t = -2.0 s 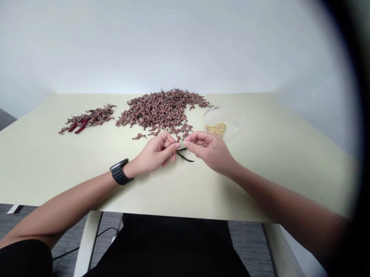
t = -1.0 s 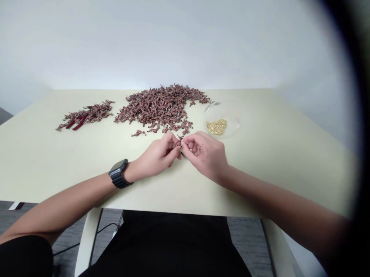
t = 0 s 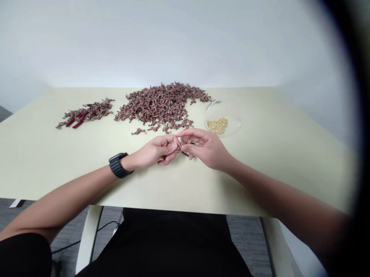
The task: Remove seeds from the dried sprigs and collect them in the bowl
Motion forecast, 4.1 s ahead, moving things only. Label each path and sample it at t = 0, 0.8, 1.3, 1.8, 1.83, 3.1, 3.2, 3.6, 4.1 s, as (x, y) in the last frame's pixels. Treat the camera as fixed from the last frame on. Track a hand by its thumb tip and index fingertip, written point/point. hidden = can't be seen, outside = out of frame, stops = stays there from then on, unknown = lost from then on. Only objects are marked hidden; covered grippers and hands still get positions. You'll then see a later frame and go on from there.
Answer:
small reddish-brown sprig: (179, 145) (179, 142) (178, 142) (174, 138) stops
left hand: (180, 145)/(177, 150) (180, 143)/(180, 149) (177, 145)/(175, 144) (174, 141)/(173, 142) (174, 140)/(173, 142) (176, 130)/(176, 139) (176, 131)/(176, 140) (175, 130)/(175, 139) (177, 133)/(176, 142)
right hand: (181, 147)/(177, 137) (181, 145)/(180, 136) (195, 132)/(193, 136) (213, 126)/(213, 128) (212, 127)/(213, 128) (191, 131)/(196, 127) (188, 134)/(193, 130) (187, 134)/(192, 132) (186, 133)/(189, 135)

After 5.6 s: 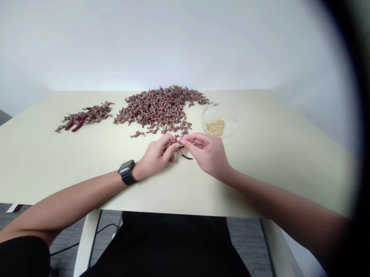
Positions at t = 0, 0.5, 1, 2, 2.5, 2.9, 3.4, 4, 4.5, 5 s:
left hand: (180, 145)/(176, 147) (180, 149)/(175, 151) (178, 151)/(173, 150) (178, 152)/(174, 151) (179, 153)/(175, 151) (179, 155)/(172, 154) (179, 155)/(175, 153) (179, 155)/(174, 153) (179, 154)/(172, 153) (179, 154)/(176, 155)
right hand: (182, 142)/(181, 142) (182, 144)/(181, 146) (182, 145)/(181, 146) (182, 145)/(182, 147) (182, 145)/(183, 148) (180, 147)/(181, 152) (180, 147)/(182, 149) (180, 146)/(182, 150) (180, 148)/(182, 153) (182, 147)/(183, 148)

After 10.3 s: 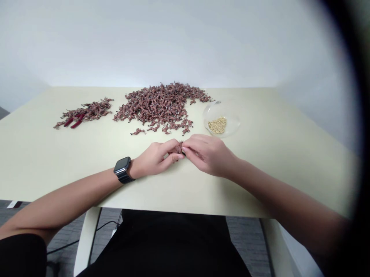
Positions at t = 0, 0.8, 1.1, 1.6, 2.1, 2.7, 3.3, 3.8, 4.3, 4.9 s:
left hand: (181, 158)/(177, 155) (181, 159)/(176, 157) (181, 155)/(177, 154) (181, 156)/(178, 155) (179, 154)/(173, 154) stops
right hand: (186, 152)/(184, 155) (183, 149)/(186, 157) (183, 148)/(185, 155) (186, 148)/(183, 149) (180, 144)/(185, 150) (188, 144)/(184, 143) (180, 146)/(186, 153) (188, 145)/(184, 146) (181, 147)/(188, 152) (186, 150)/(185, 155)

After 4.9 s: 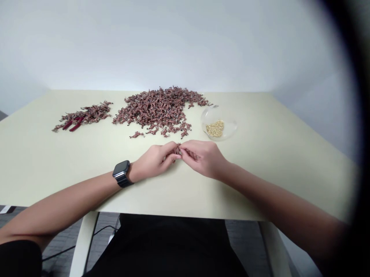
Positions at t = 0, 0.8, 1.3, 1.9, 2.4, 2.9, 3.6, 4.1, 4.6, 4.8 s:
small reddish-brown sprig: (178, 150) (177, 151) (174, 151) (176, 150) (171, 147) (173, 150) (173, 148) (171, 147) (172, 148) (173, 150)
left hand: (179, 156)/(176, 156) (177, 157)/(174, 158) (176, 158)/(171, 160) (173, 156)/(171, 158) (172, 152)/(166, 156) (174, 154)/(169, 158) (170, 152)/(170, 156) (172, 151)/(167, 154) (174, 153)/(168, 157) (174, 154)/(168, 159)
right hand: (184, 154)/(183, 158) (182, 154)/(183, 159) (179, 156)/(182, 159) (181, 152)/(183, 160) (174, 150)/(184, 156) (175, 153)/(181, 157) (178, 152)/(179, 158) (176, 149)/(180, 157) (176, 151)/(179, 155) (175, 153)/(179, 156)

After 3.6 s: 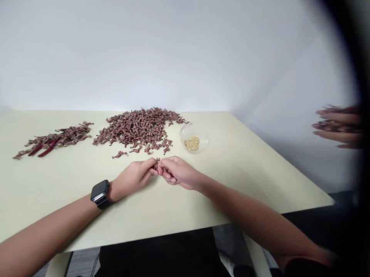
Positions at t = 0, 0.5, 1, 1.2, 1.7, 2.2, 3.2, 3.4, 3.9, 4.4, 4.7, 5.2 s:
small reddish-brown sprig: (157, 165) (155, 163) (156, 165) (157, 167) (157, 167) (158, 166) (156, 162) (155, 161) (154, 161) (149, 155) (149, 154) (154, 163)
clear plastic bowl of golden seeds: (195, 138) (195, 138) (195, 138) (195, 138) (195, 138) (195, 138) (191, 139) (182, 145) (171, 149) stops
left hand: (154, 169)/(154, 172) (156, 168)/(152, 171) (158, 169)/(152, 174) (158, 171)/(153, 176) (159, 172)/(154, 177) (159, 170)/(154, 176) (158, 166)/(152, 174) (158, 165)/(152, 173) (157, 166)/(153, 173) (153, 161)/(150, 169) (150, 160)/(148, 168) (154, 170)/(151, 171)
right hand: (161, 168)/(162, 173) (159, 166)/(164, 173) (160, 167)/(163, 171) (159, 169)/(163, 172) (159, 171)/(163, 173) (163, 167)/(167, 171) (200, 133)/(196, 129) (192, 137)/(187, 135) (185, 142)/(178, 133) (183, 138)/(181, 126) (173, 151)/(168, 148) (160, 165)/(157, 166)

